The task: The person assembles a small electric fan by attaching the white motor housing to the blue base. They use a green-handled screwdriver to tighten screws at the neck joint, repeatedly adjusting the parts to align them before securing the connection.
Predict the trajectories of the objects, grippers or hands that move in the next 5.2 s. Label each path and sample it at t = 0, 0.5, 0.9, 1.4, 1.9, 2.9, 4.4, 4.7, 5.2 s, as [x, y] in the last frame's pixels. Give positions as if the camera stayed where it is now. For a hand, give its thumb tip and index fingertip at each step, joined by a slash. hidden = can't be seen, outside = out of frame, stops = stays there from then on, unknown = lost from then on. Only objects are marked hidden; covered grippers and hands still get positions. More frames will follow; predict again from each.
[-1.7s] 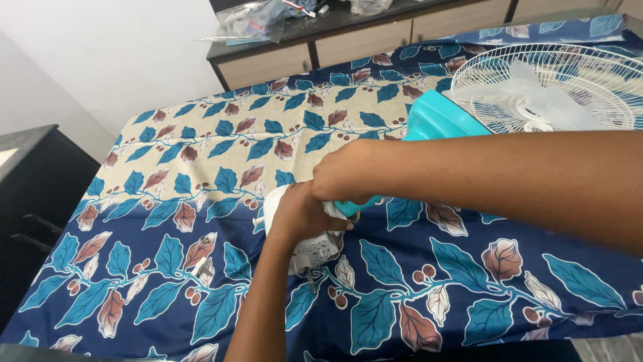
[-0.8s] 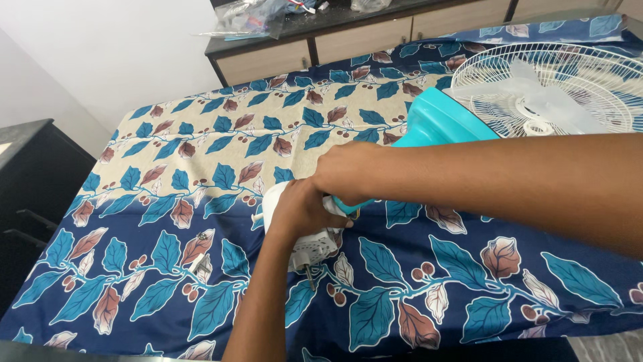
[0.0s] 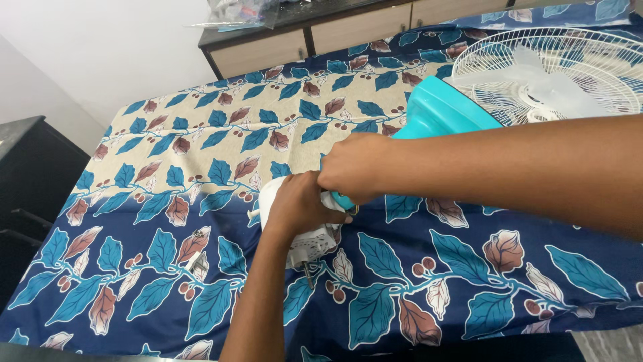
blue table fan body with white motor housing: [402, 143] [399, 145] [402, 145] [404, 157] [399, 151] [405, 140] [359, 137] [360, 139] [369, 135]
green-handled screwdriver: hidden hidden hidden [356, 159] hidden hidden [374, 129] [400, 165] [399, 165]
left hand: [345, 224]/[332, 198] [347, 223]/[333, 196] [348, 220]/[339, 190] [291, 238]/[268, 175] [281, 265]/[283, 200] [282, 167]/[274, 151] [379, 96]/outside [381, 98]/outside [412, 114]/outside
right hand: [358, 191]/[350, 184] [352, 205]/[344, 187] [352, 191]/[349, 179] [375, 171]/[368, 158] [372, 184]/[354, 167] [369, 154]/[364, 161] [347, 156]/[344, 134] [373, 175]/[373, 143] [379, 166]/[384, 170]

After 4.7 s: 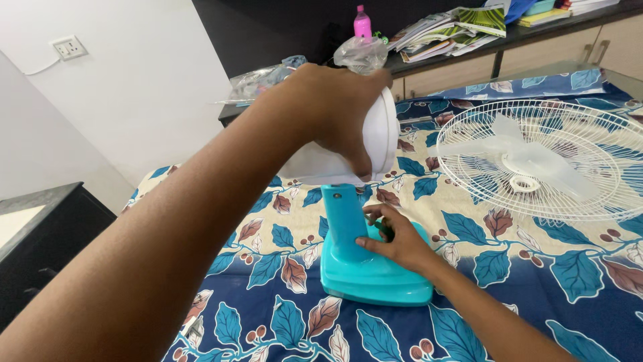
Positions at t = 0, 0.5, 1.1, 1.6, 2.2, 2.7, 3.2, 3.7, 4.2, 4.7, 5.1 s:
blue table fan body with white motor housing: [344, 209] [345, 210] [344, 213] [341, 209] [333, 210] [352, 212] [371, 199] [354, 213] [372, 196] [377, 187] [382, 169]
green-handled screwdriver: [386, 231] [387, 230] hidden hidden hidden [443, 214] [437, 216] [447, 209] hidden hidden hidden
small white and metal tool: [191, 327] [191, 327] [191, 327] hidden hidden [434, 208] [430, 210] [435, 201] [442, 200] [449, 198] hidden
left hand: [354, 180]/[374, 93] [382, 193]/[422, 102] [381, 184]/[422, 96] [392, 174]/[428, 90] [377, 182]/[408, 93] [390, 203]/[444, 117] [409, 196]/[446, 163] [379, 200]/[328, 187] [386, 177]/[371, 160] [403, 183]/[400, 165] [394, 177]/[405, 159]
right hand: [359, 240]/[361, 210] [368, 231]/[373, 235] [275, 300]/[285, 295] [181, 323]/[174, 312] [318, 313]/[309, 303] [423, 208]/[417, 208] [417, 209]/[411, 210] [432, 202]/[421, 191] [443, 198]/[436, 196] [439, 198]/[430, 190] [429, 200]/[421, 197]

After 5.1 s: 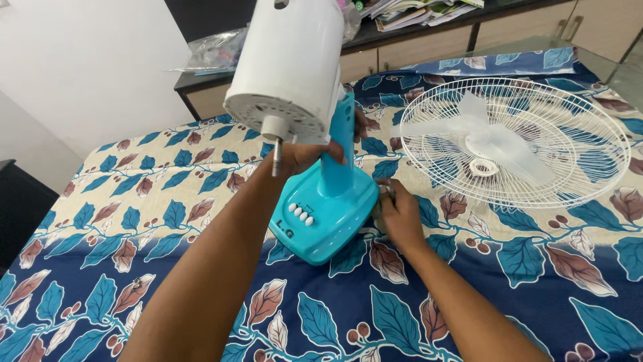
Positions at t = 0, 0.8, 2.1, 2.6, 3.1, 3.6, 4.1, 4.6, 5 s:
blue table fan body with white motor housing: [332, 153] [313, 157] [308, 152] [303, 158] [326, 172] [340, 180] [344, 184] [349, 181] [342, 186]
green-handled screwdriver: hidden [389, 197] hidden hidden hidden [446, 179] [393, 162] [354, 149] hidden
small white and metal tool: hidden hidden [399, 199] [414, 161] [432, 138] [428, 128] [428, 124] hidden hidden
left hand: [342, 163]/[356, 143] [313, 183]/[339, 132] [339, 160]/[336, 157] [328, 143]/[324, 148] [343, 155]/[346, 157] [351, 168]/[359, 170] [303, 234]/[281, 186] [264, 237]/[216, 233] [277, 258]/[214, 231]
right hand: [381, 189]/[374, 184] [378, 189]/[371, 180] [373, 192]/[388, 208] [374, 168]/[382, 155] [387, 162]/[400, 146] [390, 152]/[407, 147] [398, 145]/[432, 135] [340, 205]/[331, 175] [334, 204]/[329, 182]

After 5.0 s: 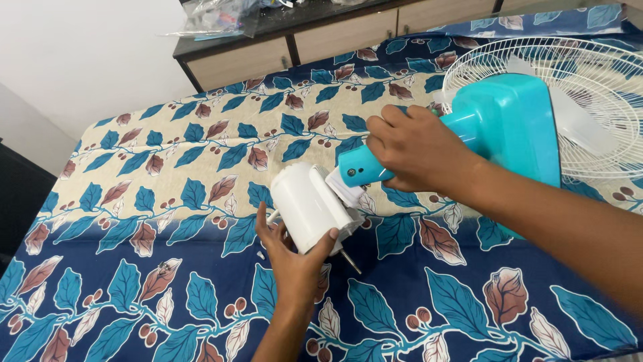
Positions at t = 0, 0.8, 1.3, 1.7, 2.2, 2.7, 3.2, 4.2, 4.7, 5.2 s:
green-handled screwdriver: hidden hidden hidden [429, 191] [382, 190] hidden hidden [382, 194] [361, 200] [445, 176]
left hand: [336, 232]/[260, 205] [366, 222]/[354, 172] [367, 219]/[353, 169] [367, 220]/[353, 170] [365, 220]/[352, 171] [363, 216]/[350, 182] [366, 217]/[353, 194] [363, 214]/[348, 194] [350, 209]/[352, 173] [367, 221]/[351, 186]
right hand: [394, 173]/[391, 149] [379, 211]/[367, 169] [432, 240]/[427, 213] [419, 200]/[417, 165] [378, 204]/[376, 190] [360, 200]/[363, 185] [361, 196]/[340, 185] [366, 202]/[367, 184] [354, 233]/[340, 215] [438, 195]/[442, 173]

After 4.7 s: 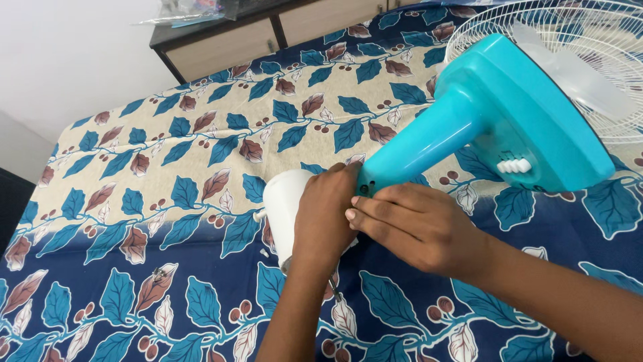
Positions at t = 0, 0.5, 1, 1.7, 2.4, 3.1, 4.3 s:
blue table fan body with white motor housing: [426, 139] [417, 143] [417, 143] [413, 141] [415, 140] [420, 156] [418, 144]
green-handled screwdriver: [374, 193] [464, 159] [469, 190] [376, 178] [373, 195] [371, 212] [388, 190]
left hand: [356, 202]/[356, 164] [376, 214]/[357, 177] [378, 213]/[355, 174] [378, 212]/[353, 188] [371, 210]/[352, 189] [361, 210]/[355, 189] [376, 212]/[355, 186]
right hand: [367, 229]/[351, 212] [456, 180]/[459, 156] [484, 208]/[497, 188] [394, 199]/[385, 174] [387, 205]/[368, 191] [378, 244]/[364, 231] [393, 200]/[383, 178]

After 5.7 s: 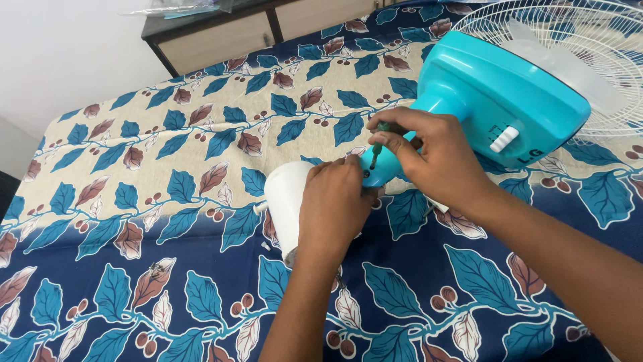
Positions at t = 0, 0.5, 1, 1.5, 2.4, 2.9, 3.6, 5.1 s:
green-handled screwdriver: [379, 144] [421, 149] [466, 155] [464, 181] hidden hidden hidden hidden
small white and metal tool: [439, 205] [439, 205] [439, 205] [439, 205] [413, 166] [371, 173] hidden hidden
left hand: [377, 195]/[358, 178] [368, 185]/[361, 175] [381, 197]/[360, 165] [384, 201]/[358, 162] [380, 201]/[360, 156] [379, 196]/[360, 165] [379, 199]/[349, 143] [375, 200]/[340, 124]
right hand: [377, 140]/[368, 128] [367, 202]/[356, 182] [478, 156]/[478, 139] [457, 205]/[462, 191] [410, 185]/[411, 163] [389, 175]/[372, 164] [394, 176]/[366, 169] [372, 180]/[393, 170]

